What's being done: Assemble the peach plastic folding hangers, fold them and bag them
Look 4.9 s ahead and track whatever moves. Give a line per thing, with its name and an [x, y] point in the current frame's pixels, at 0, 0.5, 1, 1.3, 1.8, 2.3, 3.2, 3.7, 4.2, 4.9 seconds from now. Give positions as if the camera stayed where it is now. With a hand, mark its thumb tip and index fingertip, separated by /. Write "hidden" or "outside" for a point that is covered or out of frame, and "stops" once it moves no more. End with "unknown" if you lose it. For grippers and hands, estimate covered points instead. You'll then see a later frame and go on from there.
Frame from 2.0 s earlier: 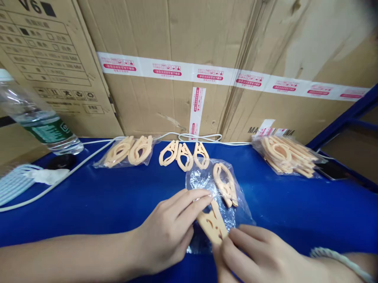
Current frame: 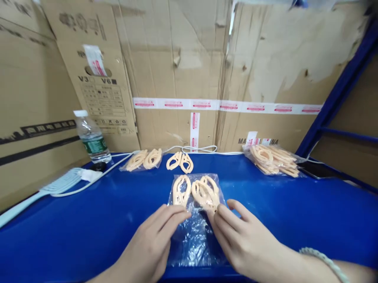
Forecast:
clear plastic bag: [196, 219] [198, 226] [204, 223] [203, 222] [199, 219] [191, 218] [195, 218] [195, 216] [191, 216] [195, 213]
peach folding hanger: [204, 197] [196, 201] [195, 193] stops
peach folding hanger: [187, 164] [187, 164] [187, 164] [187, 162] [209, 158] [204, 234] [177, 193] stops
peach folding hanger: [174, 161] [174, 161] [174, 161] [174, 161] [174, 161] [174, 161] [174, 159] [192, 165] [212, 227] [192, 188]
left hand: [165, 225]/[192, 213] [169, 236]/[198, 222] [168, 237]/[196, 221] [172, 237]/[193, 222] [171, 233]/[189, 215] [164, 230]/[182, 208] [167, 232]/[184, 209] [170, 233]/[188, 210] [169, 231]/[184, 208] [161, 235]/[174, 228]
right hand: [217, 230]/[213, 228] [207, 216]/[199, 207] [201, 162]/[197, 165] [194, 160]/[183, 159] [222, 157]/[214, 157] [206, 255]/[200, 259] [179, 160]/[171, 157] [200, 162]/[196, 162] [215, 247]/[219, 261] [235, 212]/[224, 210]

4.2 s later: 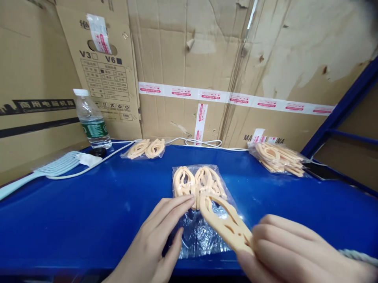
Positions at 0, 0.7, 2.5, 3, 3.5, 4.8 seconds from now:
clear plastic bag: [202, 211] [207, 208] [207, 202] [228, 197] [259, 190] [289, 145]
peach folding hanger: [217, 183] [217, 183] [224, 202] hidden hidden hidden
peach folding hanger: [182, 182] [182, 182] [187, 201] hidden hidden hidden
peach folding hanger: [204, 182] [204, 182] [214, 198] hidden hidden hidden
peach folding hanger: [185, 184] [185, 184] [191, 203] hidden hidden hidden
peach folding hanger: [227, 224] [203, 181] [211, 197] hidden hidden hidden
left hand: [178, 225]/[196, 201] [170, 229]/[184, 223] [181, 242]/[191, 231] unknown
right hand: [235, 246]/[237, 261] [249, 209]/[236, 207] [254, 231]/[235, 222] unknown

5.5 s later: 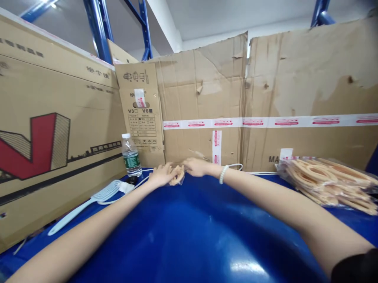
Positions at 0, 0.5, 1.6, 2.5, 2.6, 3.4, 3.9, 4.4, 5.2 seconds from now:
clear plastic bag: [176, 175] [185, 187] [207, 193] [206, 203] [208, 205] [216, 196] [210, 179] [183, 158] [174, 176]
bunch of folded peach hangers: [177, 175] [186, 186] [208, 194] [206, 205] [207, 206] [220, 197] [228, 196] [225, 201] [213, 188]
left hand: [178, 170]/[173, 165] [196, 191]/[193, 176] [196, 179]/[208, 181] [195, 189]/[199, 193] [196, 188]/[198, 189] [203, 173]/[210, 172] [202, 156]/[214, 150] [172, 144]/[175, 142] unknown
right hand: [181, 172]/[181, 167] [211, 190]/[202, 171] [223, 182]/[224, 187] [236, 209]/[220, 210] [244, 215]/[226, 219] [251, 201]/[245, 208] [241, 206]/[235, 191] [234, 220]/[232, 190] [223, 204]/[222, 183]

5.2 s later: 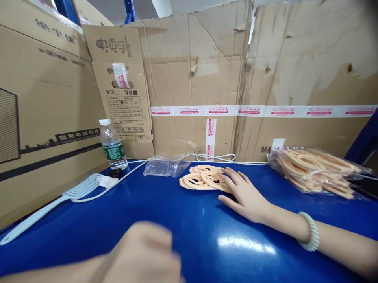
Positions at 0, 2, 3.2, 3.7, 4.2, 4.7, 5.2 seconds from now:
bunch of folded peach hangers: [206, 179] [207, 180] [215, 169] [218, 168] [213, 169] [203, 170] [203, 170]
peach folding hanger: hidden hidden hidden hidden [215, 174] [223, 208] [213, 208]

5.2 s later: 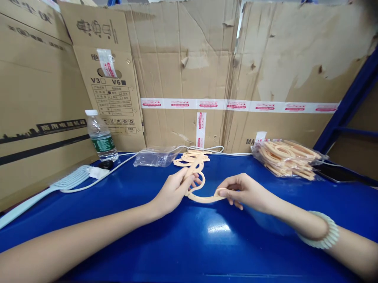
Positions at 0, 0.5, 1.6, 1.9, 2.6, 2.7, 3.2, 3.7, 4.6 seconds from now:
peach folding hanger: [199, 189] [197, 196] [191, 227] [185, 199] [192, 202] [192, 200] [197, 195] [194, 185] [193, 185]
peach hanger end piece: hidden [230, 167] [245, 234] [235, 170] [229, 180] stops
peach hanger arm piece: hidden hidden hidden hidden [203, 185] [204, 184] [212, 181] [216, 194] [234, 164]
left hand: [197, 176]/[200, 180] [202, 182]/[196, 195] [208, 202]/[203, 215] [206, 183]/[207, 192] [194, 172]/[203, 176] [188, 168]/[202, 176] [201, 182]/[205, 180] [196, 173]/[197, 184] [193, 173]/[192, 184]
right hand: [216, 192]/[216, 196] [224, 179]/[231, 178] [223, 217]/[218, 219] [234, 171]/[228, 176] [211, 224]/[202, 222] [210, 219]/[204, 221] [211, 209]/[209, 211] [215, 193]/[217, 198] [231, 177]/[226, 179]

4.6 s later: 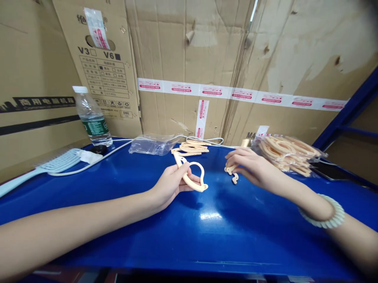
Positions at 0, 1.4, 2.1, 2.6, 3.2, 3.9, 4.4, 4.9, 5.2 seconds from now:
peach folding hanger: [191, 175] [200, 182] [195, 193] [193, 196] [184, 190] [193, 187] [201, 188] [196, 193] [201, 192]
peach hanger arm piece: [237, 156] [226, 166] stops
peach hanger end piece: [178, 160] [198, 160] [231, 199] [232, 212] [235, 162] [234, 168] [233, 174] stops
left hand: [192, 162]/[191, 174] [204, 176]/[205, 169] [197, 182]/[208, 174] [204, 187]/[196, 192] [200, 165]/[200, 180] [193, 164]/[193, 167] [199, 167]/[194, 165] [211, 203]/[216, 200] [207, 196]/[206, 198]
right hand: [232, 169]/[226, 170] [220, 184]/[210, 175] [214, 181]/[211, 191] [210, 190]/[213, 204] [232, 165]/[228, 170] [241, 167]/[230, 170] [217, 210]/[210, 199] [215, 203]/[218, 201] [214, 203]/[212, 197]

